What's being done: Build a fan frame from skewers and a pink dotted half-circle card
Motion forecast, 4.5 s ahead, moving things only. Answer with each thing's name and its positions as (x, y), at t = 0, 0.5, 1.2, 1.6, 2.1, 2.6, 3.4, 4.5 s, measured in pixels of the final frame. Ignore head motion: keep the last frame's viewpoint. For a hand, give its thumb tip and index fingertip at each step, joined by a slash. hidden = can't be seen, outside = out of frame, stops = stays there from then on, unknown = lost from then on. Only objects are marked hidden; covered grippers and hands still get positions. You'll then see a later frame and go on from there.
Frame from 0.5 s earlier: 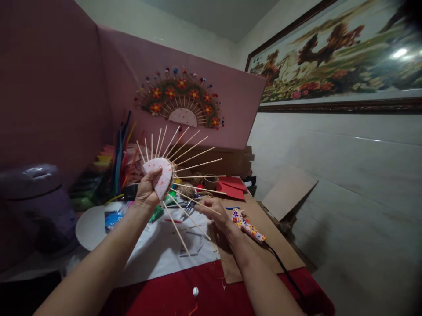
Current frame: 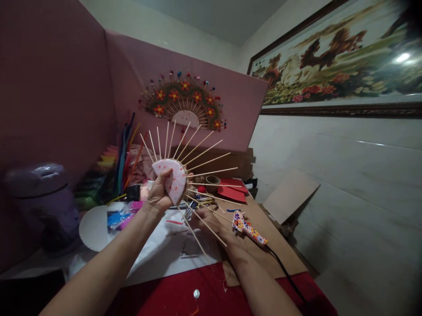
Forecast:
pink dotted half-circle fan frame with skewers: (174, 178) (176, 180) (178, 183) (178, 183) (184, 181) (184, 182) (170, 176) (161, 173)
jute twine strand: hidden hidden hidden (197, 195) (206, 184) (205, 187) (194, 192) (185, 201)
left hand: (172, 171)/(178, 166) (175, 171)/(181, 165) (177, 176)/(184, 170) (179, 177)/(183, 171) (185, 179)/(191, 173) (183, 176)/(189, 174) (176, 177)/(177, 173) (162, 168)/(167, 165)
right hand: (190, 226)/(191, 228) (189, 229)/(195, 232) (194, 203)/(192, 199) (198, 200)/(196, 203) (197, 199)/(197, 203) (196, 200)/(196, 204) (205, 199)/(205, 205) (190, 221)/(192, 222)

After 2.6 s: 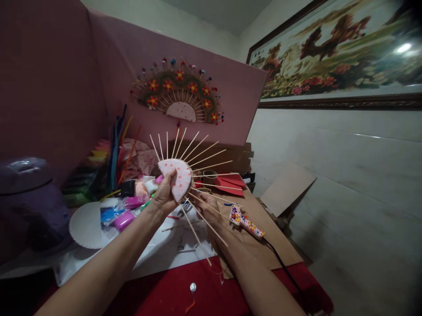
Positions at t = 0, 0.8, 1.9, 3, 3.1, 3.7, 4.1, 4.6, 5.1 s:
pink dotted half-circle fan frame with skewers: (179, 177) (164, 171) (155, 168) (171, 171) (173, 171) (172, 170) (162, 165) (146, 159) (153, 161)
jute twine strand: (201, 182) (190, 187) (181, 196) (203, 208) (204, 210) (203, 200) (189, 192) (192, 187) (184, 199)
left hand: (178, 171)/(185, 169) (171, 172)/(172, 167) (156, 162)/(161, 160) (171, 165)/(180, 165) (171, 165)/(181, 166) (180, 169)/(180, 167) (171, 163)/(174, 163) (156, 157)/(155, 155) unknown
right hand: (192, 195)/(192, 199) (201, 194)/(201, 200) (186, 216)/(188, 217) (174, 230)/(174, 232) (176, 229)/(175, 231) (182, 218)/(182, 224) (187, 211)/(190, 215) (209, 188)/(212, 196) (189, 210)/(185, 209)

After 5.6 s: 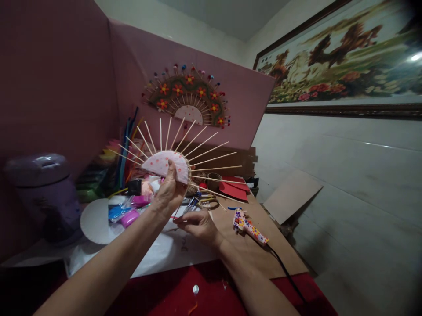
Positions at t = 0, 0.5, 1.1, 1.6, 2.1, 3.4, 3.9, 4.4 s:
pink dotted half-circle fan frame with skewers: (169, 164) (176, 166) (179, 167) (178, 170) (184, 172) (183, 170) (168, 164) (160, 163)
jute twine strand: (178, 212) (192, 199) (200, 193) (199, 192) (206, 189) (213, 186) (201, 189) (204, 183)
left hand: (174, 160)/(183, 161) (181, 160)/(193, 165) (182, 163)/(191, 166) (183, 165)/(190, 167) (192, 171)/(195, 172) (199, 179)/(201, 182) (184, 169)/(184, 170) (176, 169)/(177, 168)
right hand: (179, 224)/(174, 222) (192, 209)/(186, 208) (203, 199)/(200, 192) (195, 202)/(194, 192) (200, 196)/(199, 201) (221, 187)/(217, 191) (212, 190)/(215, 197) (224, 187)/(226, 196)

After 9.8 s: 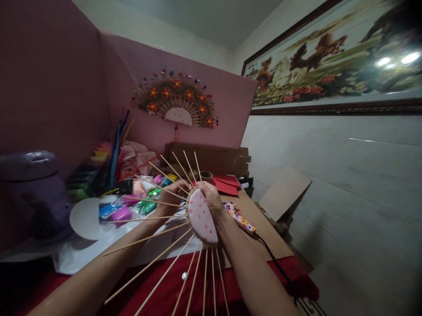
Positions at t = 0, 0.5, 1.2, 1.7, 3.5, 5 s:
pink dotted half-circle fan frame with skewers: (200, 216) (202, 215) (206, 216) (214, 208) (217, 206) (202, 213)
jute twine strand: hidden (185, 187) (177, 175) (183, 165) (179, 170) (176, 215)
right hand: (199, 183)/(199, 188) (202, 181)/(198, 184) (200, 184)/(202, 189) (212, 178)/(216, 186) (221, 176)/(222, 183) (203, 179)/(201, 185)

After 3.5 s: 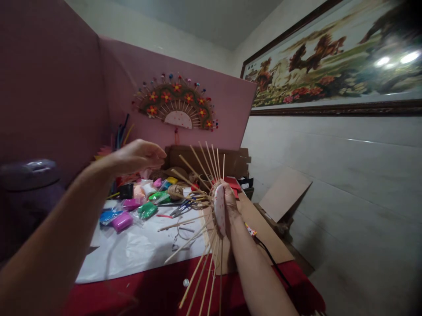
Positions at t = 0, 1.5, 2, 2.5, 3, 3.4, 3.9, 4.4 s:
pink dotted half-circle fan frame with skewers: (218, 211) (203, 218) (203, 218) (204, 219) (206, 223) stops
jute twine strand: (179, 176) (177, 221) (174, 225) (172, 226) (170, 225) (170, 225) (173, 242) (172, 245)
left hand: (166, 161)/(166, 155) (195, 192)/(198, 193) (193, 197)/(199, 192) (192, 197)/(197, 195) (194, 195)/(194, 198) (195, 197)/(196, 200) (178, 187)/(179, 188) (164, 171)/(158, 176)
right hand: (222, 180)/(223, 188) (204, 184)/(201, 190) (205, 183)/(201, 188) (205, 183)/(201, 189) (199, 189)/(201, 195) (200, 189)/(202, 196) (202, 188)/(205, 197) (198, 191)/(203, 199)

